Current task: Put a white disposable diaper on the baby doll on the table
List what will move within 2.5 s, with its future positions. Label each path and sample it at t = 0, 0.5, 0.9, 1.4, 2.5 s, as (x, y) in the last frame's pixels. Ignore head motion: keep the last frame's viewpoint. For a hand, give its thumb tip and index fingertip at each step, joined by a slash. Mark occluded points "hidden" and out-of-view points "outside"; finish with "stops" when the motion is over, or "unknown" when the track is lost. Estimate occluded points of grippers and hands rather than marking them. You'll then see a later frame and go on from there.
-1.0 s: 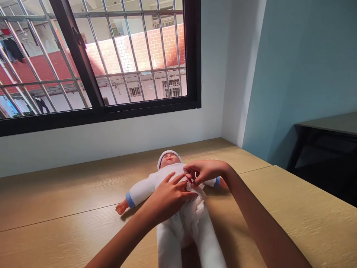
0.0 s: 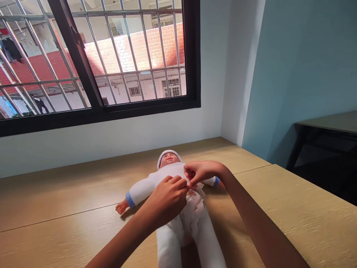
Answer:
left hand: (183, 195)/(187, 197) (183, 184)/(186, 186) (169, 172)/(173, 189) (155, 197)/(161, 244) (147, 204)/(152, 262)
right hand: (192, 191)/(190, 180) (185, 170)/(188, 169) (171, 181)/(168, 183) (153, 219)/(158, 226) (139, 236)/(149, 227)

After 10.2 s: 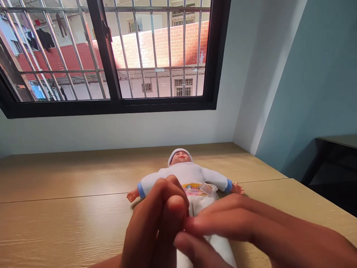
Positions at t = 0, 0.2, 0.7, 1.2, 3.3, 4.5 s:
left hand: (183, 193)/(180, 235) (181, 198)/(179, 233) (189, 195)/(181, 221) (186, 209)/(168, 242) (206, 225)/(190, 243) (194, 213)/(184, 238)
right hand: (191, 234)/(191, 241) (195, 240)/(195, 237) (201, 236)/(201, 228) (204, 248)/(204, 244) (198, 242)/(208, 234) unknown

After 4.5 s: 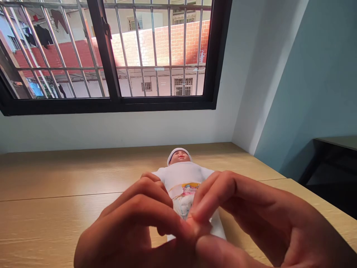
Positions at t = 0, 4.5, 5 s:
left hand: (192, 212)/(182, 238) (183, 199)/(185, 184) unknown

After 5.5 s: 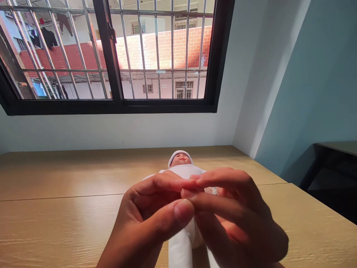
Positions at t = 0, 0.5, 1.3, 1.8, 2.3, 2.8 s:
left hand: (193, 198)/(196, 190) (210, 212)/(200, 212) (215, 220)/(220, 221) (215, 241)/(223, 240) (213, 231)/(232, 232) (219, 239)/(222, 248)
right hand: (199, 192)/(185, 200) (209, 189)/(203, 219) (207, 193)/(207, 231) (217, 198)/(212, 232) unknown

